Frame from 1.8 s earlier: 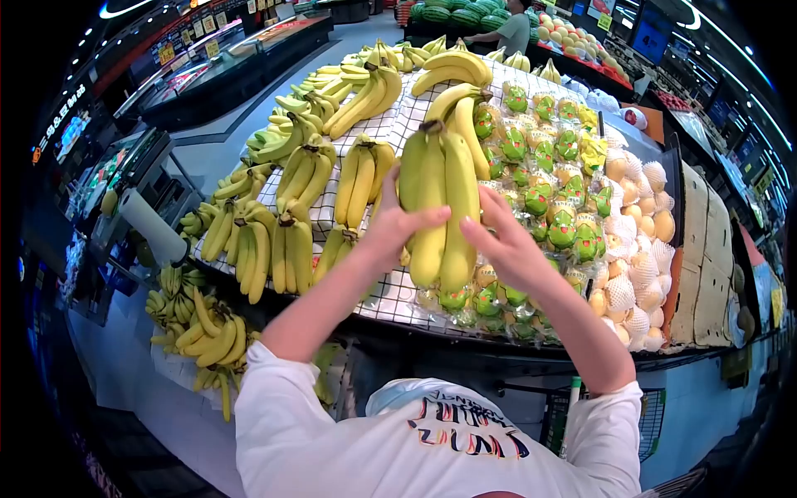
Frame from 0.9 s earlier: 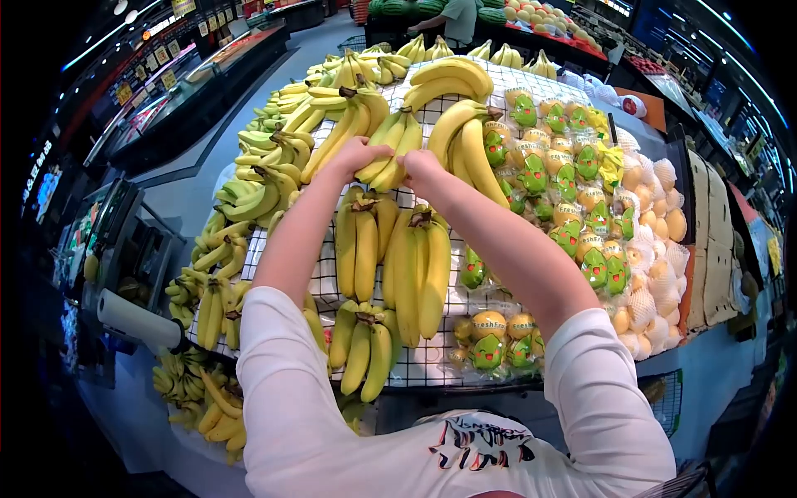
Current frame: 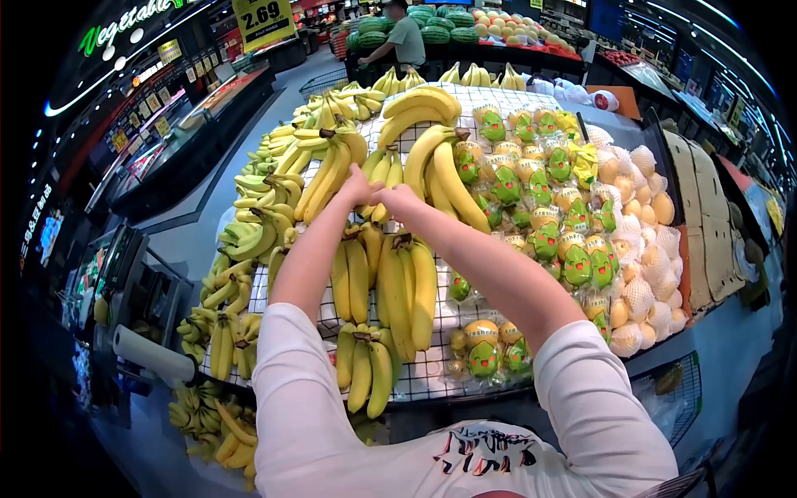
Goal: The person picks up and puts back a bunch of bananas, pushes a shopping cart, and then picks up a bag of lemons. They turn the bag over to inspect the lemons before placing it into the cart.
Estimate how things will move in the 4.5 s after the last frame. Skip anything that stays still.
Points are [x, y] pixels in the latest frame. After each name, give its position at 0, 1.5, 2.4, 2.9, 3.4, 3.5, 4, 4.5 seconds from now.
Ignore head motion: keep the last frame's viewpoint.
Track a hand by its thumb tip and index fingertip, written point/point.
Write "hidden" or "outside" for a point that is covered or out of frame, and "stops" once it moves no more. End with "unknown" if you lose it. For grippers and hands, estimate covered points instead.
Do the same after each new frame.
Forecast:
black shopping cart with green trim: [664, 398] [664, 398] [664, 398] [664, 398] [655, 437] [654, 435] [658, 420] [664, 417]
left hand: [385, 186]/[351, 164] [524, 389]/[502, 342] [624, 493]/[634, 481] [632, 487]/[641, 468] [628, 476]/[640, 469] [632, 462]/[640, 457] [635, 422]/[630, 421] [637, 421]/[634, 419]
right hand: [371, 202]/[383, 200] [508, 379]/[486, 333] [615, 449]/[603, 456] [636, 463]/[627, 457] [651, 476]/[656, 470] [639, 478]/[641, 473] [627, 478]/[627, 482] [662, 446]/[676, 440]

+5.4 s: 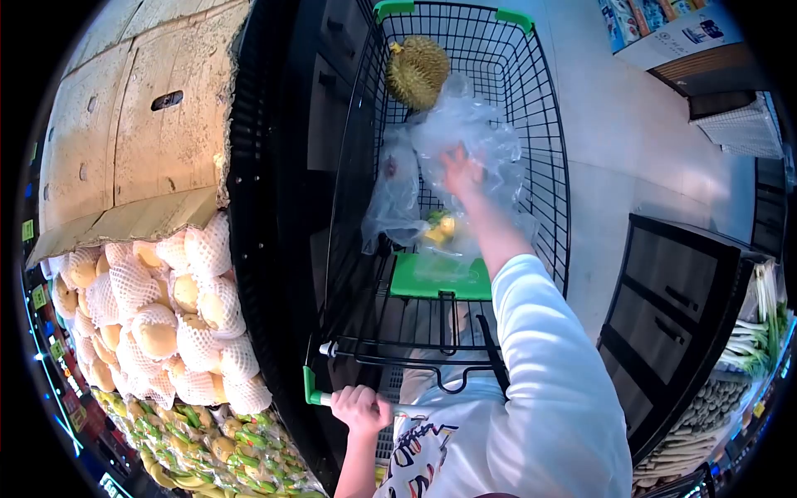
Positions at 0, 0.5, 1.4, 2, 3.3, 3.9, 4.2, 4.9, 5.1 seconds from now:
black shopping cart with green trim: [455, 181] [448, 181] [460, 209] [468, 226] [406, 349] [393, 388] [403, 337] [379, 396] [368, 423]
clear plastic bag with yellow fruit: [440, 229] [440, 229] [445, 244] [451, 237] [426, 296] hidden hidden [372, 417] [372, 417]
left hand: [378, 398]/[371, 406] [382, 397]/[374, 405] [386, 400]/[380, 411] [386, 401]/[381, 412] [383, 422]/[381, 420] [358, 469]/[362, 463] [354, 479]/[353, 471] [378, 450]/[380, 434] [357, 476]/[356, 465]
right hand: [448, 177]/[443, 151] [462, 140]/[477, 116] [464, 261]/[455, 245] [443, 202]/[440, 199] [425, 289]/[426, 277] [374, 445]/[380, 428] [400, 414]/[410, 402] [392, 446]/[404, 438] [394, 449]/[404, 441]

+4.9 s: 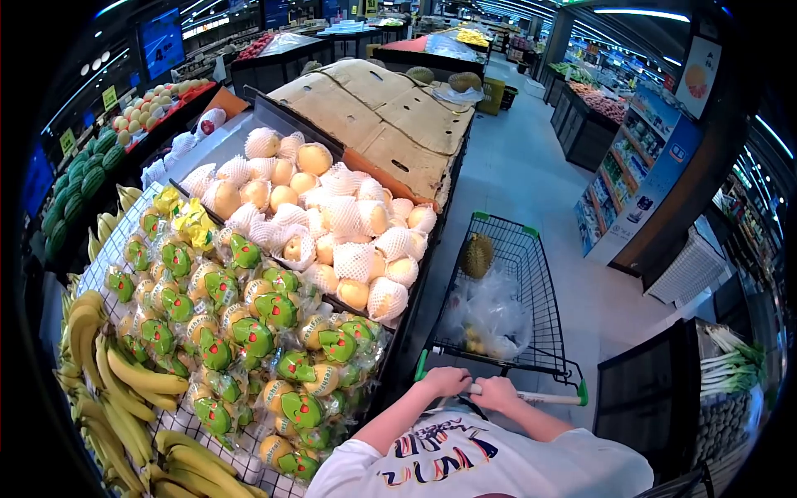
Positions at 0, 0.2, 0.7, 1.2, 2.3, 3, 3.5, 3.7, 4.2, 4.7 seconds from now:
black shopping cart with green trim: [492, 305] [489, 309] [485, 314] [472, 332] stops
left hand: [469, 381]/[465, 378] [463, 378]/[456, 382] [345, 423]/[344, 411] [341, 420]/[333, 405] [322, 405]/[311, 387] [320, 404]/[310, 388] [327, 401]/[308, 388] [326, 400]/[305, 388] [321, 400]/[303, 388] [316, 404]/[304, 392]
right hand: [471, 397]/[480, 390] [472, 402]/[480, 395] [450, 398]/[454, 394] [449, 396]/[454, 393] [356, 389]/[346, 371] [330, 400]/[315, 377] [350, 396]/[336, 362] [344, 391]/[330, 366] [341, 381]/[329, 364] [238, 370]/[209, 335]

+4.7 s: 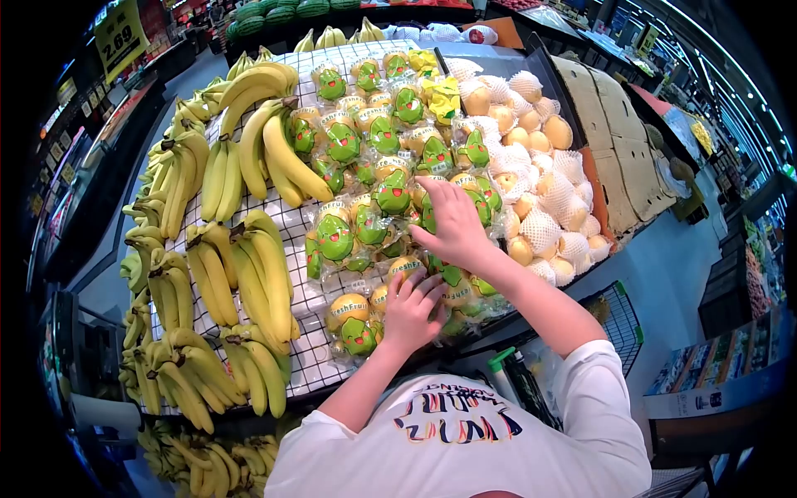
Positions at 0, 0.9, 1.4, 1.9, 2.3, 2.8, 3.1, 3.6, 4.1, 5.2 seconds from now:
FreshFruit bag of lemons: [392, 186] [397, 163] [407, 173] [414, 167] [397, 182] [351, 191] [371, 251] [459, 333] [486, 322] [517, 343]
left hand: [439, 306]/[444, 288] [438, 307]/[443, 290] [437, 306]/[439, 289] [438, 301]/[426, 272] [387, 164]/[390, 170] [339, 171]/[370, 168] [361, 255]/[392, 228] [460, 368]/[472, 311] [478, 357]/[466, 310] [477, 374]/[488, 373]
right hand: [415, 225]/[424, 177] [389, 171]/[406, 137] [400, 157]/[412, 143] [410, 150]/[411, 146] [394, 153]/[397, 147] [420, 219]/[421, 187] [439, 237]/[438, 218] [483, 293]/[475, 294] [533, 281]/[519, 283] [567, 324]/[511, 288]

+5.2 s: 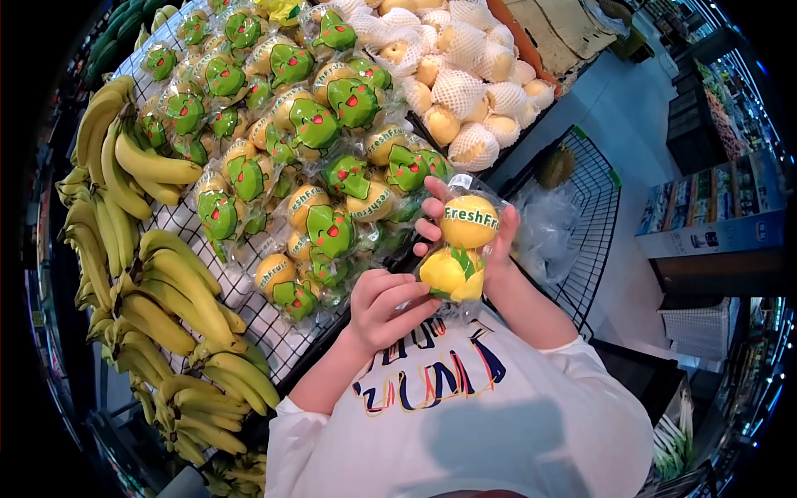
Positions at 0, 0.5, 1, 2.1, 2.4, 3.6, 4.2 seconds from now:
FreshFruit bag of lemons: [462, 247] [467, 241] [470, 256] [474, 263] [477, 264] [460, 257] [458, 255]
left hand: [427, 302]/[436, 301] [425, 315]/[432, 301] [437, 277]/[424, 287] [449, 270]/[441, 278] [453, 272]/[446, 279] [431, 268]/[426, 269] [425, 264]/[423, 268]
right hand: [521, 206]/[426, 180] [523, 200]/[436, 179] [516, 210]/[444, 204] [507, 222]/[462, 212] [508, 217]/[461, 209] [478, 205]/[448, 202] [479, 205]/[449, 200]

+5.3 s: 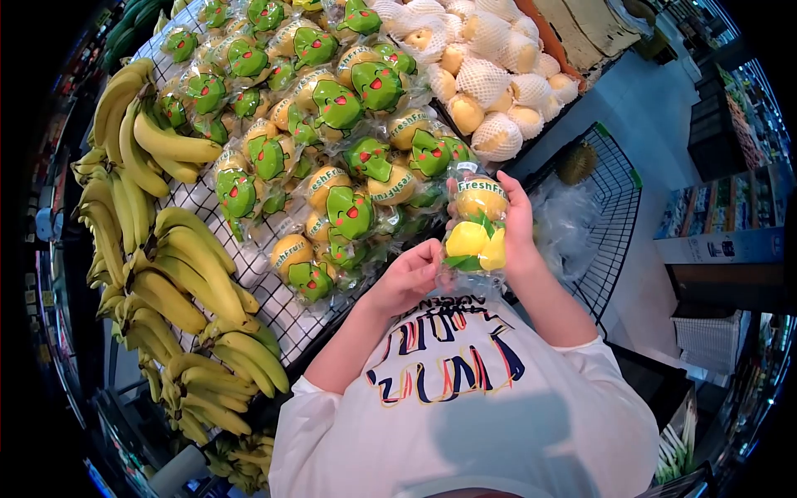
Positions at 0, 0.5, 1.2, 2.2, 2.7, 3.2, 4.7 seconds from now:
FreshFruit bag of lemons: [477, 224] [475, 224] [472, 213] [371, 238] [375, 243] [408, 251] [572, 335]
left hand: [430, 265]/[434, 269] [422, 276]/[431, 265] [412, 300]/[429, 248] [363, 268]/[391, 216] [323, 230]/[367, 197] [360, 241]/[398, 210] [578, 338]/[575, 322]
right hand: [499, 173]/[456, 179] [501, 169]/[455, 174] [493, 154]/[449, 159] [434, 249]/[405, 256] [408, 286]/[400, 282] [450, 281]/[441, 291] [606, 331]/[605, 314]

